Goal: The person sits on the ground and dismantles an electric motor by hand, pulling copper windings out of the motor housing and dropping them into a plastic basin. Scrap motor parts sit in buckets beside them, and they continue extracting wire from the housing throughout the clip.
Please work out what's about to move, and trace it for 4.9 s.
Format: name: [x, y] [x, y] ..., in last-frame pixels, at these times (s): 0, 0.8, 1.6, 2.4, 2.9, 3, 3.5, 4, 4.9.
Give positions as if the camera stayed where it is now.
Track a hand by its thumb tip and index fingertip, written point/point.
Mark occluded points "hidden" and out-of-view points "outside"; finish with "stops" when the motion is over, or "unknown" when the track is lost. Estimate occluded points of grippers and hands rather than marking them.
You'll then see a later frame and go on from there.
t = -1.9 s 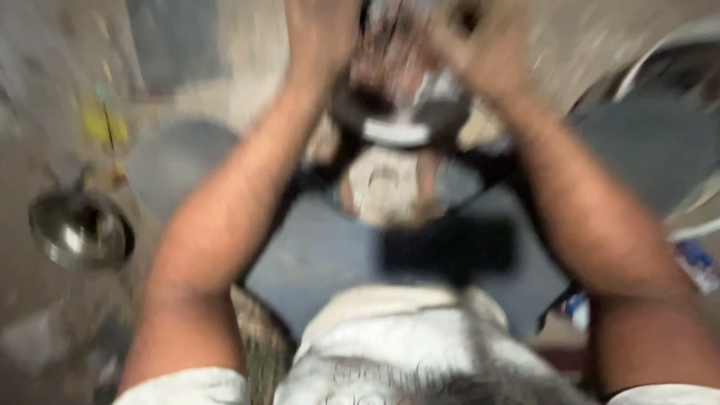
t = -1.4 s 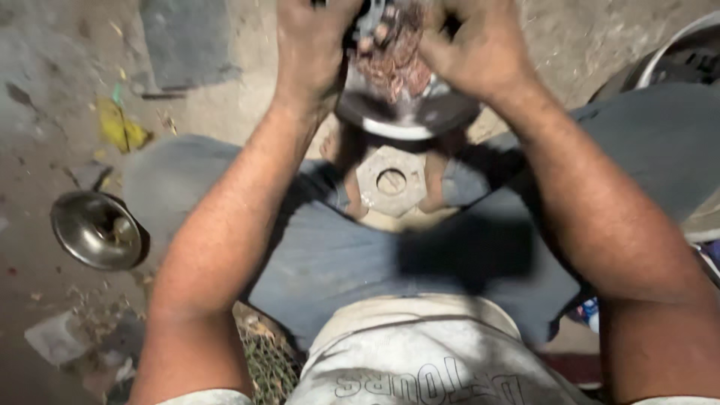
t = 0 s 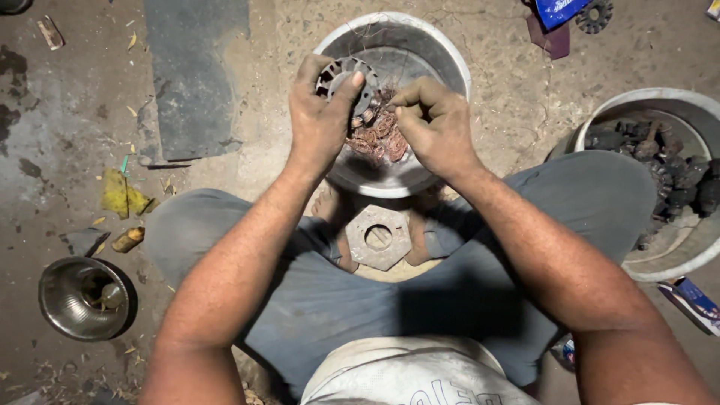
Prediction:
round slotted motor stator with copper windings: [347, 91] [356, 97] [355, 94] [332, 82] [338, 93] [339, 95] [345, 106] [349, 105] [365, 108]
left hand: [356, 72]/[345, 69] [352, 74]/[354, 69] [364, 78]/[353, 68] [339, 52]/[330, 49] unknown
right hand: [407, 110]/[401, 107] [392, 109]/[392, 108] [410, 111]/[415, 114] [396, 132]/[397, 121] [339, 277]/[348, 275] [343, 309]/[351, 299] [381, 166]/[381, 160] [390, 128]/[395, 132] [422, 118]/[427, 129]

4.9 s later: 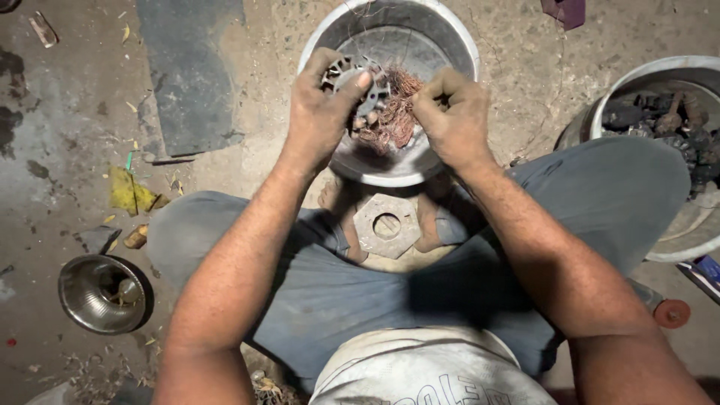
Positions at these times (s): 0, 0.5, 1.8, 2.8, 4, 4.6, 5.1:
round slotted motor stator with copper windings: [357, 91] [361, 95] [369, 102] [355, 91] [358, 89] [353, 89] [358, 92]
left hand: [366, 75]/[356, 69] [373, 83]/[366, 71] [382, 91]/[381, 72] [363, 72]/[357, 64] [364, 74]/[360, 61] [362, 70]/[355, 62] [364, 78]/[359, 61]
right hand: [420, 98]/[426, 111] [411, 112]/[401, 109] [420, 107]/[420, 104] [404, 108]/[405, 99] [394, 110]/[397, 108] [421, 106]/[431, 117] [400, 111]/[400, 105]

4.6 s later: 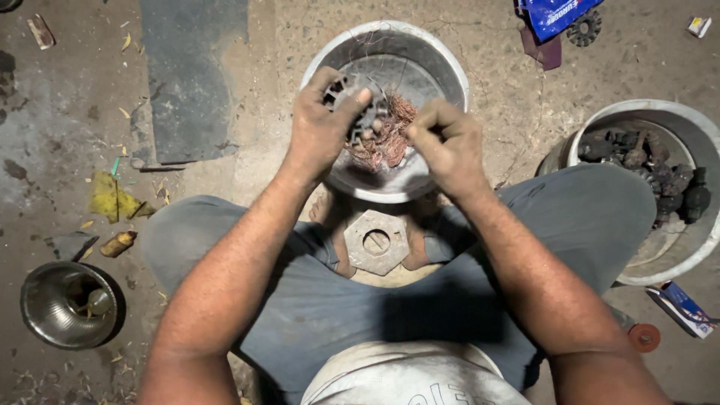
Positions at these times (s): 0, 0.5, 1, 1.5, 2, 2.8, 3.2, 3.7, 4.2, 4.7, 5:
round slotted motor stator with copper windings: [356, 108] [361, 111] [362, 114] [362, 115] [357, 111] [342, 100] [357, 111] [346, 103] [361, 116] [344, 101] [346, 98]
right hand: [417, 127]/[426, 139] [398, 131]/[398, 126] [398, 131]/[401, 133] [414, 131]/[416, 132] [402, 136]/[398, 126] [413, 127]/[412, 127] [397, 134]/[394, 129] [417, 134]/[415, 134] [396, 132]/[397, 126] [407, 131]/[405, 127] [412, 123]/[410, 122]

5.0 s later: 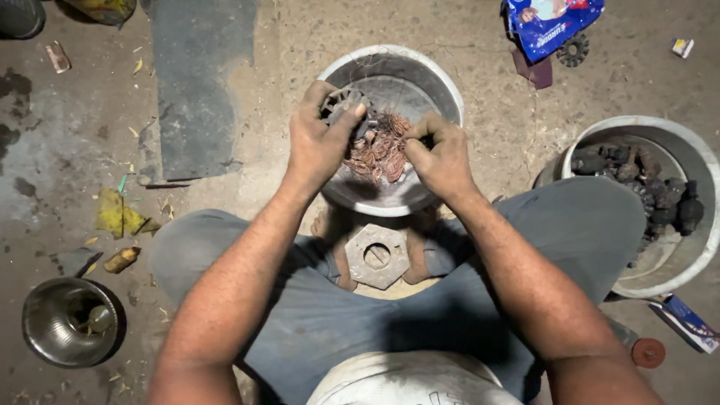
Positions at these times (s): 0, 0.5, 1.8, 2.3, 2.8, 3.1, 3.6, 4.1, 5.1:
round slotted motor stator with copper windings: [347, 118] [358, 130] [384, 144] [400, 133] [407, 106] [401, 106] [420, 114] [420, 127] [416, 130]
left hand: [360, 106]/[349, 99] [369, 120]/[363, 114] [509, 320]/[547, 289] [454, 312]/[454, 281] [309, 293]/[286, 279] [299, 344]/[297, 353] [292, 353]/[289, 333] [324, 347]/[308, 319] [300, 380]/[281, 358]
right hand: [410, 141]/[408, 140] [396, 138]/[399, 137] [385, 153]/[400, 143] [410, 140]/[424, 131] [415, 90]/[429, 86] [410, 92]/[424, 89] [428, 104]/[441, 106] [427, 115]/[437, 116] [422, 118]/[435, 123]

